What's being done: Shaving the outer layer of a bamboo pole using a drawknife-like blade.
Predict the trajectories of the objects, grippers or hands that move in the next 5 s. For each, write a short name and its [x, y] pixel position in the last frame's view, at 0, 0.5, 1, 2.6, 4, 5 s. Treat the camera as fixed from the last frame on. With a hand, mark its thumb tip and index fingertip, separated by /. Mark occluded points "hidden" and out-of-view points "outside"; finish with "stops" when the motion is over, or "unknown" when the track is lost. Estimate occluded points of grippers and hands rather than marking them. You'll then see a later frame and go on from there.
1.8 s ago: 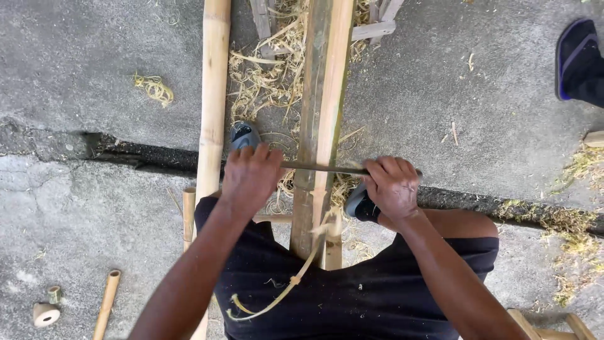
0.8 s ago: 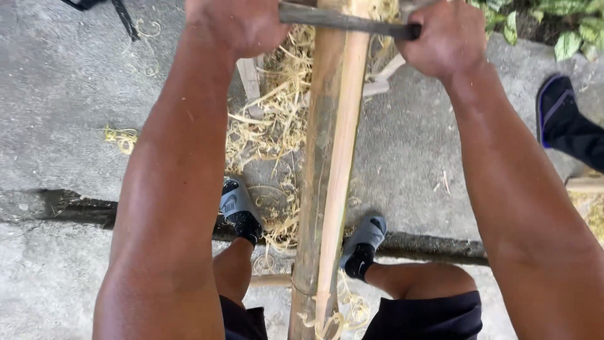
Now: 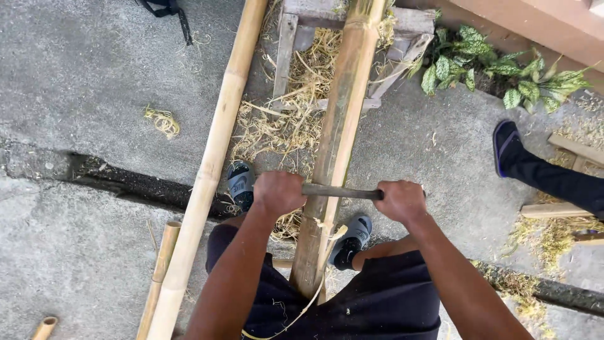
long metal shaving knife with black handle: [342, 193] [349, 117] [364, 26] [363, 38] [364, 31] [358, 120]
left hand: [300, 191]/[292, 190] [305, 121]/[299, 123] [318, 39]/[312, 32] [313, 54]/[307, 58] [317, 38]/[309, 38] [316, 125]/[307, 123]
right hand: [377, 192]/[380, 193] [391, 116]/[397, 114] [410, 29]/[417, 24] [409, 39]/[417, 33] [404, 35]/[409, 33] [396, 122]/[400, 123]

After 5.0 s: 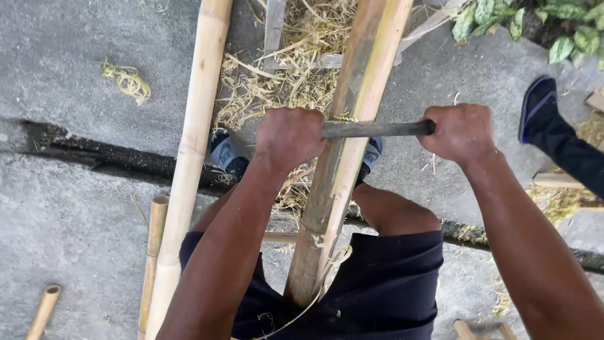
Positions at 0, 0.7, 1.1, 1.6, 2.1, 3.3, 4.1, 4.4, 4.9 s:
long metal shaving knife with black handle: [376, 129] [377, 143] [352, 189] [360, 175] [361, 144] [351, 204] [401, 102] [384, 175] [377, 197]
left hand: [320, 138]/[310, 133] [322, 150]/[310, 147] [304, 200]/[294, 195] [311, 173]/[302, 166] [309, 141]/[301, 137] [299, 196]/[290, 196] [356, 87]/[340, 80] [334, 169]/[322, 162] [322, 188]/[310, 181]
right hand: [423, 132]/[428, 132] [429, 141]/[430, 138] [402, 190]/[406, 187] [407, 170]/[411, 168] [409, 149]/[414, 146] [395, 199]/[402, 206] [435, 119]/[442, 129] [422, 187]/[427, 194] [426, 213]/[429, 210]

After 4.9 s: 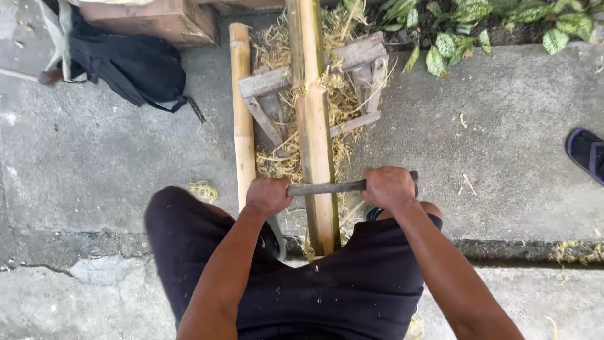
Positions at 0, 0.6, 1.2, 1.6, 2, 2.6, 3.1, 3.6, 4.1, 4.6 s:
long metal shaving knife with black handle: [327, 188] [321, 113] [312, 110] [304, 36] [303, 50] [313, 199] [303, 36] [306, 93] [311, 174] [311, 182]
left hand: [287, 192]/[280, 190] [276, 128]/[273, 125] [270, 106]/[258, 114] [259, 41]/[254, 39] [260, 49]/[250, 53] [274, 185]/[266, 188] [258, 42]/[256, 41] [267, 92]/[253, 96] [271, 176]/[268, 173] [284, 187]/[273, 163]
right hand: [368, 189]/[374, 187] [357, 124]/[368, 122] [351, 111]/[361, 119] [337, 44]/[357, 48] [334, 59]/[352, 68] [350, 194]/[356, 199] [338, 48]/[351, 48] [337, 104]/[351, 106] [340, 187]/[351, 183] [338, 193]/[349, 182]

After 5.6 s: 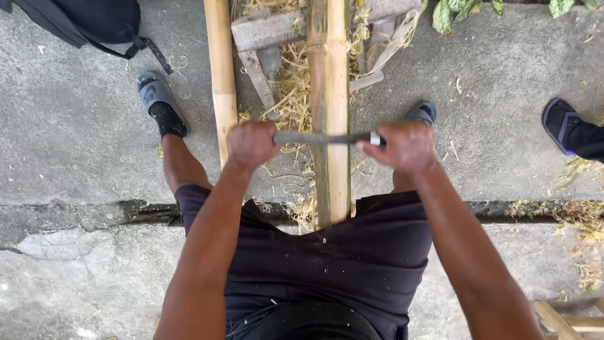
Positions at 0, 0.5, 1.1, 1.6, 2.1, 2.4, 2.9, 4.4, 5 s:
long metal shaving knife with black handle: [327, 139] [322, 157] [323, 125] [321, 108] [319, 196] [320, 158] [323, 173] [322, 93] [328, 75]
left hand: [289, 135]/[267, 146] [278, 155]/[266, 161] [274, 125]/[262, 132] [268, 118]/[260, 117] [269, 188]/[262, 195] [272, 144]/[259, 156] [277, 150]/[263, 169] [277, 119]/[276, 128] [286, 110]/[283, 116]
right hand: [358, 150]/[387, 148] [351, 165]/[384, 162] [354, 136]/[383, 132] [353, 112]/[388, 106] [354, 183]/[377, 195] [370, 136]/[385, 150] [370, 135]/[378, 139] [364, 16]/[382, 38] [371, 6]/[392, 23]

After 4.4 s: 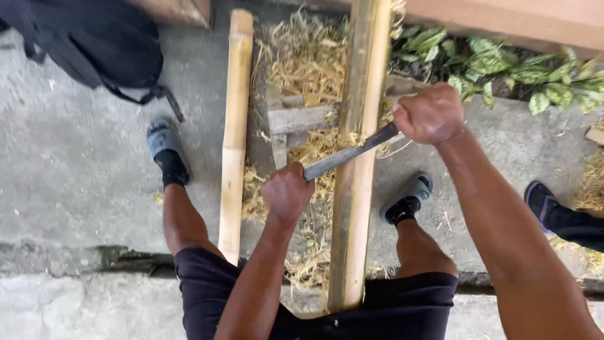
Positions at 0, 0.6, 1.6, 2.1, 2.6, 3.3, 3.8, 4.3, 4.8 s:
long metal shaving knife with black handle: [351, 153] [356, 135] [351, 104] [352, 29] [343, 152] [348, 94] [352, 43] [345, 214] [350, 98]
left hand: [301, 168]/[299, 176] [310, 161]/[307, 166] [303, 110]/[297, 108] [295, 44]/[290, 46] [300, 149]/[281, 156] [299, 88]/[282, 98] [293, 57]/[290, 51] [295, 202]/[286, 209] [303, 91]/[288, 99]
right hand: [404, 98]/[414, 117] [403, 85]/[419, 101] [410, 73]/[419, 92] [417, 22]/[425, 37] [396, 132]/[408, 146] [403, 73]/[414, 84] [419, 33]/[423, 51] [400, 201]/[405, 212] [405, 81]/[413, 93]

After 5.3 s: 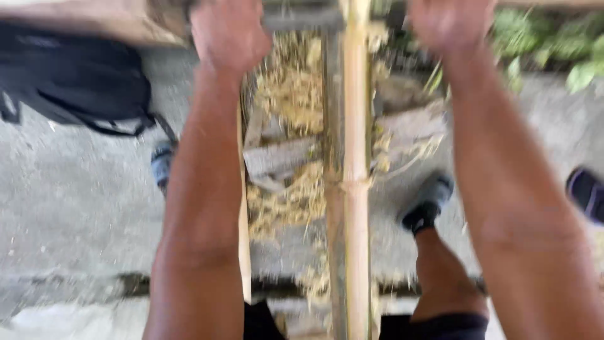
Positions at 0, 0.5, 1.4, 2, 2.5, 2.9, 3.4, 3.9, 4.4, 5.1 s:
long metal shaving knife with black handle: [334, 18] [349, 247] [332, 85] [356, 174] [350, 141] [350, 135] [351, 134] [339, 154] [330, 130] [345, 161]
left hand: [257, 29]/[255, 17] [290, 225]/[282, 240] [266, 95]/[265, 96] [300, 188]/[301, 201] [304, 176]/[301, 186] [299, 168]/[299, 180] [300, 165]/[297, 167] [280, 172]/[275, 171] [276, 138]/[262, 146] [287, 166]/[273, 171]
right hand: [425, 28]/[420, 44] [413, 229]/[419, 242] [411, 47]/[418, 68] [407, 115]/[430, 137] [393, 67]/[414, 81] [407, 68]/[426, 83] [405, 66]/[416, 74] [407, 100]/[421, 121] [389, 86]/[411, 105] [425, 126]/[435, 151]

